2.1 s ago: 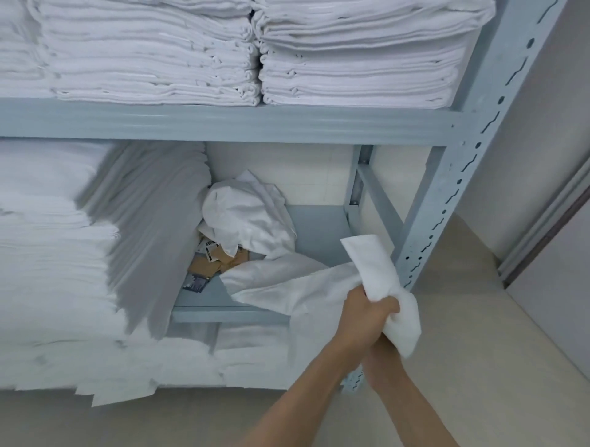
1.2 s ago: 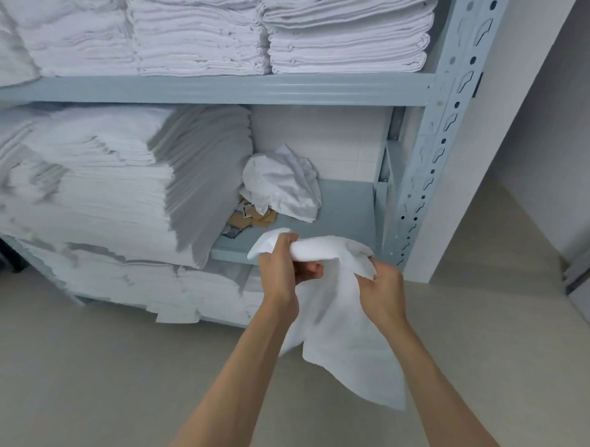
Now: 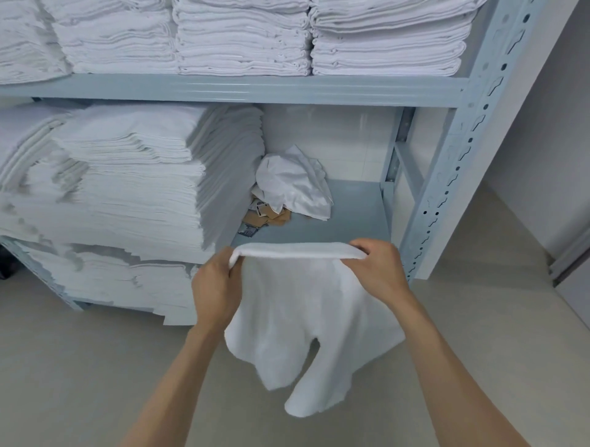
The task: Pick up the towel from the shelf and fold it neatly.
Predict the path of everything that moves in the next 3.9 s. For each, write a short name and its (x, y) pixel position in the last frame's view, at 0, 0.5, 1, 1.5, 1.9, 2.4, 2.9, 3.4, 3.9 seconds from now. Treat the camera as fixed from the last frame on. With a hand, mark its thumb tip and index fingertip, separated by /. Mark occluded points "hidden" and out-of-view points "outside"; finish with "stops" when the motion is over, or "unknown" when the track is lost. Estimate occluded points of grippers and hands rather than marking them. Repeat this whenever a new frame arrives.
white towel: (302, 313) (285, 314) (260, 285) (280, 301) (291, 309) (301, 314) (317, 341) (319, 341) (308, 341)
left hand: (232, 258)/(231, 275) (262, 231)/(261, 246) (169, 204)/(163, 214) (190, 218)/(167, 246) (197, 229)/(168, 255) (211, 237)/(186, 256) (268, 261)/(257, 270) (317, 256)/(299, 274) (332, 290)/(305, 286)
right hand: (344, 257)/(353, 267) (333, 326)/(348, 338) (366, 255)/(361, 262) (407, 213)/(403, 225) (409, 223)/(416, 246) (402, 232)/(423, 255) (365, 263)/(370, 276) (324, 262)/(324, 272) (319, 280)/(313, 282)

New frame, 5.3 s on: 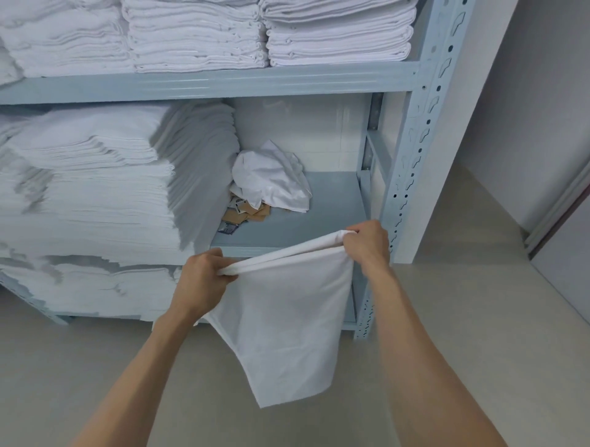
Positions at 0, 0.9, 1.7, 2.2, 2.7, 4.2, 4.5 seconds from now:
white towel: (288, 313) (235, 318) (281, 269) (290, 281) (289, 324) (282, 337) (294, 329)
left hand: (233, 274)/(242, 266) (206, 247)/(171, 227) (264, 287)/(263, 273) (268, 253)/(271, 245) (264, 259)/(244, 278) (222, 284)/(219, 292) (250, 278)/(238, 280)
right hand: (350, 245)/(339, 245) (247, 246)/(263, 251) (276, 157)/(292, 164) (331, 225)/(352, 220) (337, 314)/(324, 330) (330, 287)/(345, 286) (331, 276)/(352, 271)

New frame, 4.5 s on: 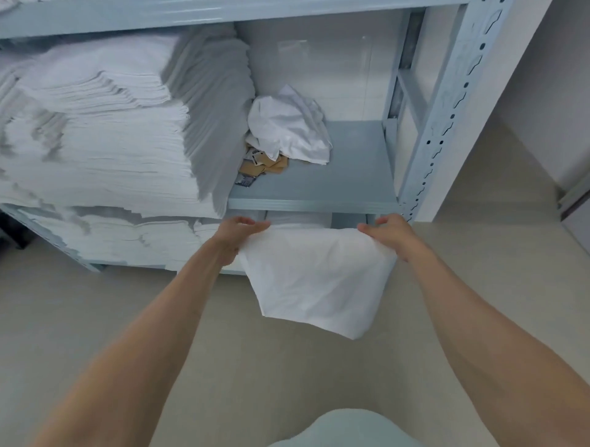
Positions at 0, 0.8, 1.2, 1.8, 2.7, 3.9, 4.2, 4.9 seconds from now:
white towel: (315, 277) (328, 293) (325, 291) (316, 261) (342, 161) (349, 166) (349, 164) (354, 170)
left hand: (271, 225)/(258, 227) (275, 270)/(273, 246) (275, 262)/(270, 248) (263, 232)/(267, 218) (305, 128)/(297, 126) (319, 180)/(311, 177) (347, 183)/(346, 173) (346, 184)/(336, 184)
right hand: (355, 225)/(376, 222) (377, 284)/(380, 253) (369, 274)/(369, 242) (368, 257)/(364, 228) (389, 131)/(393, 124) (378, 178)/(391, 171) (381, 176)/(391, 178) (385, 182)/(389, 189)

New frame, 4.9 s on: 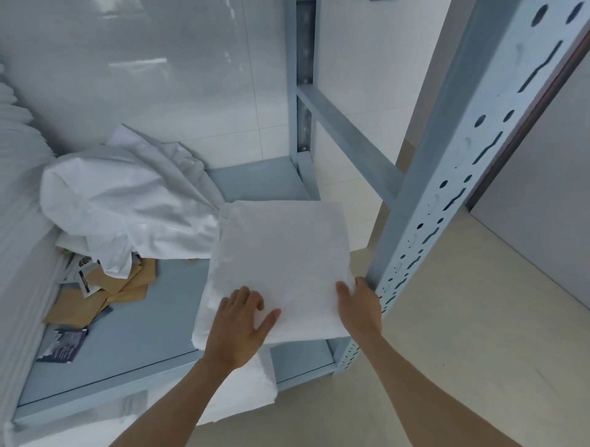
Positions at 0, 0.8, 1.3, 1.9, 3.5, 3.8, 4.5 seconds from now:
white towel: (281, 269) (278, 278) (284, 279) (284, 280) (208, 259) stops
white towel: (129, 198) (129, 198) (129, 198) (129, 198) (127, 201) (113, 201) (98, 153)
left hand: (277, 313)/(258, 313) (217, 311)/(219, 333) (274, 267)/(266, 244) (256, 284)/(243, 260) (100, 243)/(102, 243) (102, 228)/(108, 229) (50, 171)/(103, 181)
right hand: (340, 281)/(348, 288) (335, 268)/(345, 258) (305, 251)/(316, 229) (310, 251)/(321, 231) (141, 204)/(163, 198) (119, 152)/(132, 155) (145, 25)/(135, 29)

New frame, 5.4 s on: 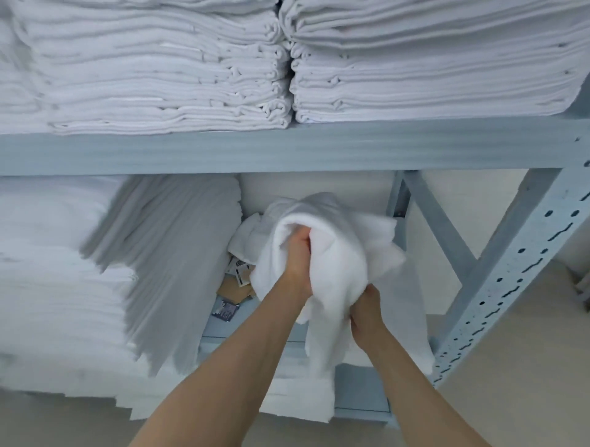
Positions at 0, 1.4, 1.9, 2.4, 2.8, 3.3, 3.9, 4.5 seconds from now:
white towel: (327, 263) hidden outside outside outside outside outside outside

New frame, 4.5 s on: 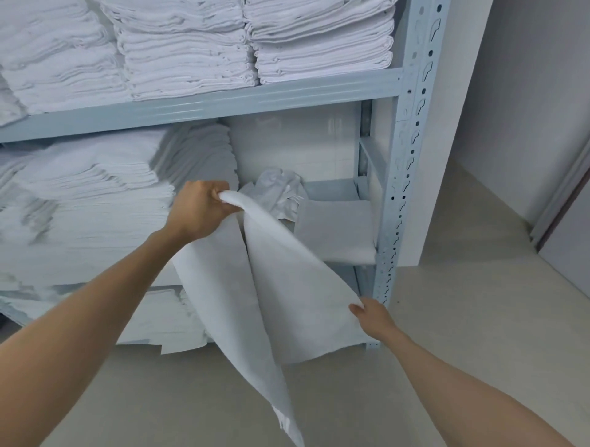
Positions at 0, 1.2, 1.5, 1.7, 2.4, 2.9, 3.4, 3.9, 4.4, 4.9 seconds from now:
white towel: (267, 290) (351, 324) (370, 326) (379, 337) (389, 375) (392, 376) (373, 372) (344, 353) (355, 338) (315, 343)
left hand: (242, 207)/(213, 210) (323, 289)/(309, 292) (365, 282)/(349, 289) (366, 286)/(348, 298) (391, 311)/(384, 316) (373, 340)/(382, 335) (334, 324)/(349, 331) (288, 312)/(301, 312) (308, 295)/(321, 295) (297, 284)/(280, 268)
right hand: (351, 304)/(350, 309) (359, 259)/(364, 259) (387, 257)/(387, 262) (396, 266)/(398, 255) (401, 321)/(386, 316) (396, 323)/(381, 322) (415, 332)/(427, 317) (412, 311)/(408, 308) (444, 318)/(422, 304) (315, 292)/(314, 292)

